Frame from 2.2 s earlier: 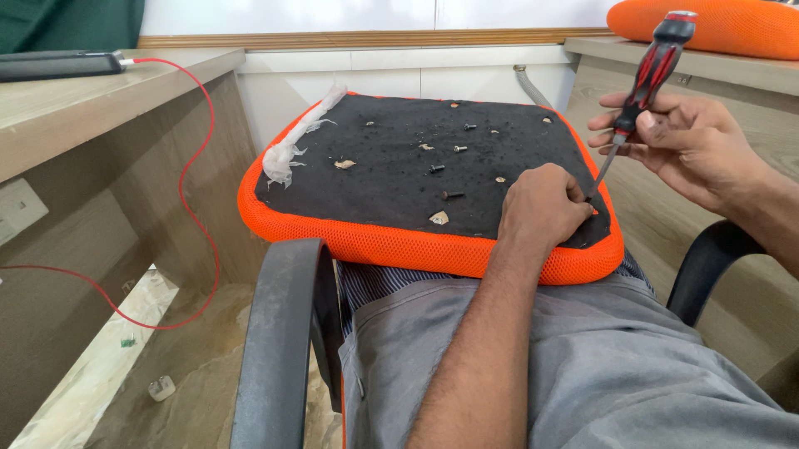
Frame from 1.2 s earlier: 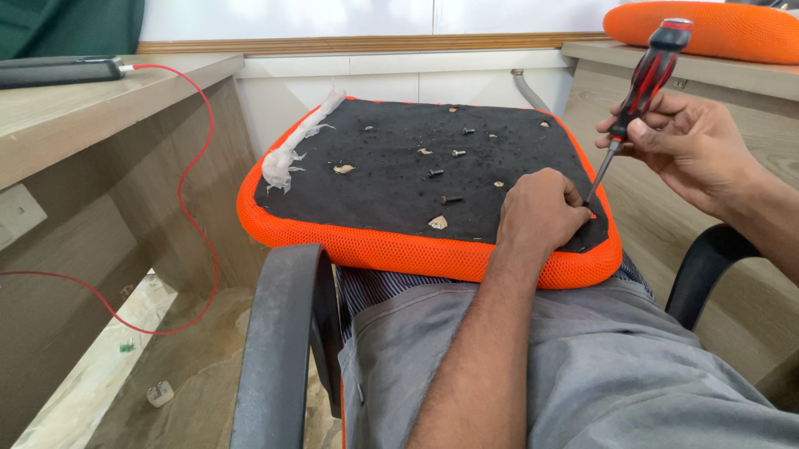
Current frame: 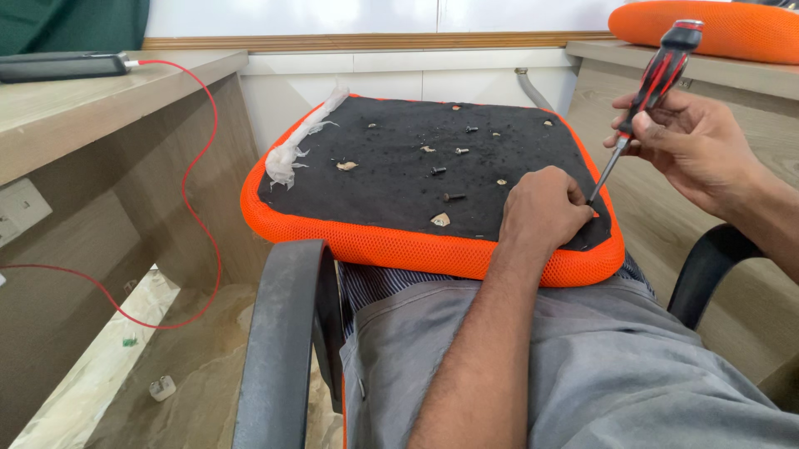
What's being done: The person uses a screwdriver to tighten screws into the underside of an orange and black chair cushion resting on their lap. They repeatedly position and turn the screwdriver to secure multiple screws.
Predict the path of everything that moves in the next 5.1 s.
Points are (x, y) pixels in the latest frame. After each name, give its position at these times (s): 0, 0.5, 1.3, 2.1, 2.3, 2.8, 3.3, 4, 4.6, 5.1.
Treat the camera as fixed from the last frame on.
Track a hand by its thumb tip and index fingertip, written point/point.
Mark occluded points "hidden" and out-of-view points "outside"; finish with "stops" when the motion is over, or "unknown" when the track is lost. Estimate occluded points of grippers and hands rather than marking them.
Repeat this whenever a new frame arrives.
left hand: (588, 214)/(582, 208) (589, 213)/(582, 208) (590, 215)/(581, 208) (588, 217)/(579, 210) (589, 216)/(579, 209) (588, 216)/(580, 209) (588, 215)/(581, 207) (591, 214)/(581, 208) (607, 194)/(599, 182) (617, 183)/(599, 180)
right hand: (635, 119)/(617, 106) (641, 118)/(625, 106) (631, 135)/(613, 122) (641, 113)/(628, 103) (667, 88)/(625, 97) (649, 103)/(636, 111) (628, 130)/(622, 110) (628, 122)/(618, 125) (638, 107)/(597, 122) (639, 107)/(623, 95)

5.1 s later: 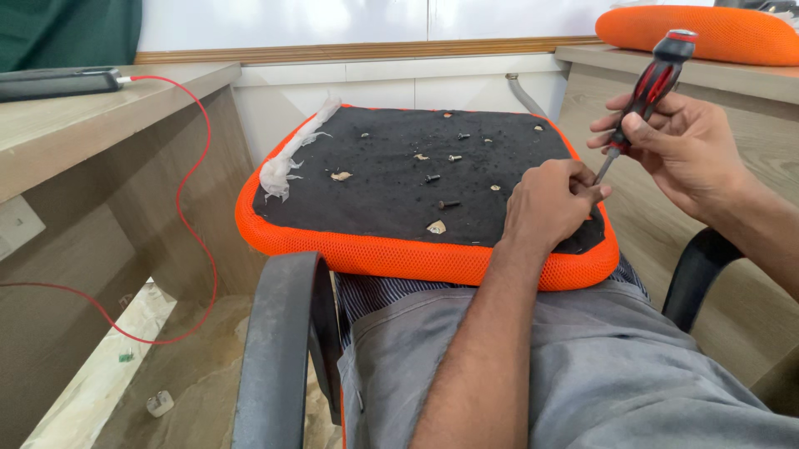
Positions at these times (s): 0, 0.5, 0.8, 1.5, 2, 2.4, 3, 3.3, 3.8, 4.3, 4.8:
red and black screwdriver: (633, 121) (620, 122) (623, 123) (625, 123) (624, 123) (620, 121) (616, 121) (614, 122) (626, 122) (641, 132) (581, 190)
left hand: (608, 190)/(591, 187) (590, 191)/(594, 180) (608, 190)/(587, 184) (610, 194)/(589, 189) (596, 193)/(595, 192) (590, 193)/(595, 194) (588, 194)/(595, 195) (585, 197)/(593, 192) (596, 193)/(586, 191) (482, 192)/(464, 174) (456, 195)/(452, 184)
right hand: (626, 116)/(611, 104) (635, 117)/(602, 105) (620, 126)/(611, 110) (622, 126)/(604, 115) (635, 129)/(599, 113) (613, 133)/(604, 119) (607, 137)/(603, 119) (610, 136)/(599, 119) (622, 129)/(613, 116) (617, 136)/(616, 130) (554, 215)/(551, 188)

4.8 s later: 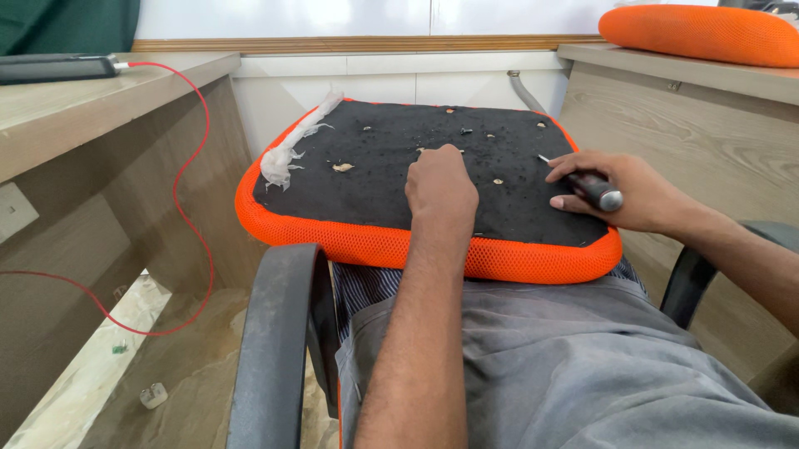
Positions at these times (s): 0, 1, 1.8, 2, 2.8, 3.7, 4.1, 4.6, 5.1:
red and black screwdriver: (583, 183) (584, 137) (636, 134) (654, 140) (658, 127) (643, 148) (626, 155) stops
orange and black chair cushion: (428, 181) (447, 170) (463, 173) (473, 175) (488, 189) (478, 195) (472, 196) stops
left hand: (456, 188)/(453, 177) (450, 170)/(450, 173) (429, 161)/(428, 169) (421, 161)/(423, 163) (386, 191)/(367, 186) (307, 127)/(303, 125) (544, 139)/(527, 135) (643, 203)/(627, 187) (640, 203)/(636, 188)
right hand: (555, 209)/(553, 181) (568, 149)/(586, 133) (606, 120)/(611, 116) (621, 122)/(633, 128) (618, 132)/(643, 142) (620, 166)/(645, 172) (601, 174)/(617, 167) (618, 176)/(621, 167) (619, 179)/(619, 169)

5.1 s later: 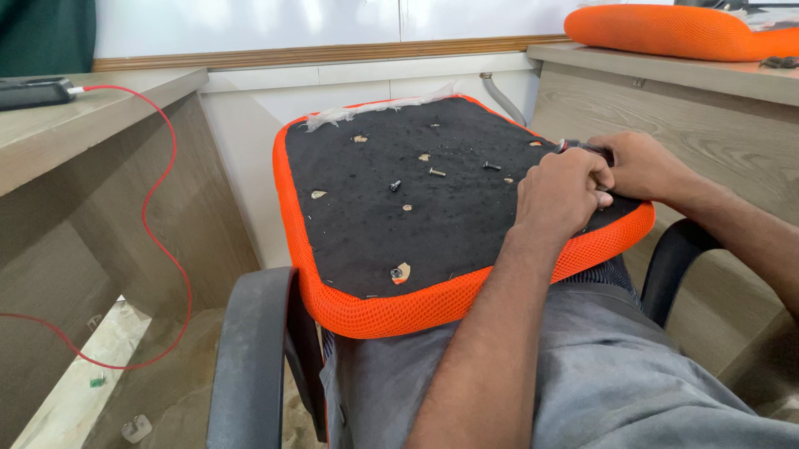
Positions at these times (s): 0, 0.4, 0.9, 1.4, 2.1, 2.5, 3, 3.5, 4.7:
red and black screwdriver: (599, 152) (601, 153) (608, 149) (643, 91) (643, 88) (642, 88) (626, 88) (627, 91) (634, 90)
left hand: (612, 201)/(607, 185) (616, 203)/(597, 195) (611, 202)/(603, 189) (608, 207)/(594, 191) (609, 206)/(592, 190) (609, 207)/(593, 191) (609, 205)/(594, 188) (623, 179)/(606, 174) (619, 197)/(600, 190)
right hand: (591, 176)/(591, 166) (590, 178)/(590, 163) (593, 164)/(588, 159) (647, 50)/(629, 56) (648, 47)/(638, 49) (646, 50)/(636, 52) (627, 58)/(609, 57) (645, 57)/(607, 63) (627, 69)/(643, 42)

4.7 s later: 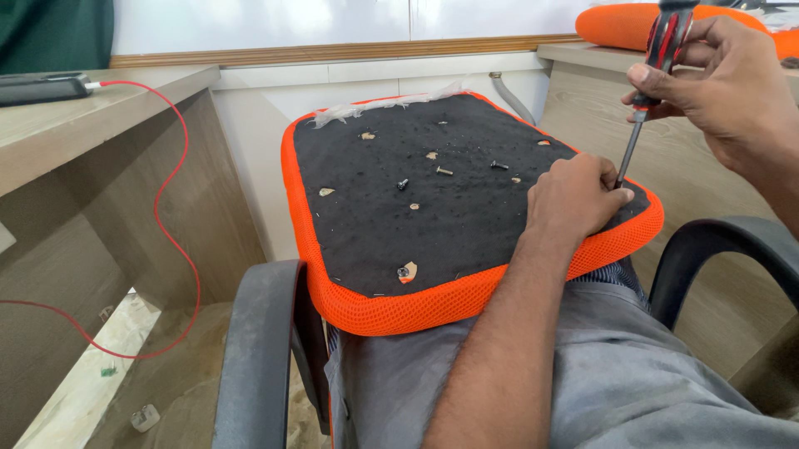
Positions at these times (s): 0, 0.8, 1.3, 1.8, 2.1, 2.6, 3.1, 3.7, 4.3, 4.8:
left hand: (631, 197)/(612, 191) (625, 198)/(610, 185) (631, 182)/(611, 180) (633, 173)/(614, 174) (631, 167)/(623, 161) (640, 173)/(617, 172) (635, 165)/(628, 167) (632, 164)/(627, 162) (631, 165)/(626, 161) (640, 166)/(626, 156)
right hand: (642, 68)/(658, 41) (646, 70)/(679, 26) (653, 64)/(674, 30) (652, 79)/(656, 47) (673, 70)/(642, 46) (652, 88)/(655, 60) (664, 79)/(647, 61) (659, 88)/(653, 59) (664, 83)/(653, 52) (656, 94)/(662, 60)

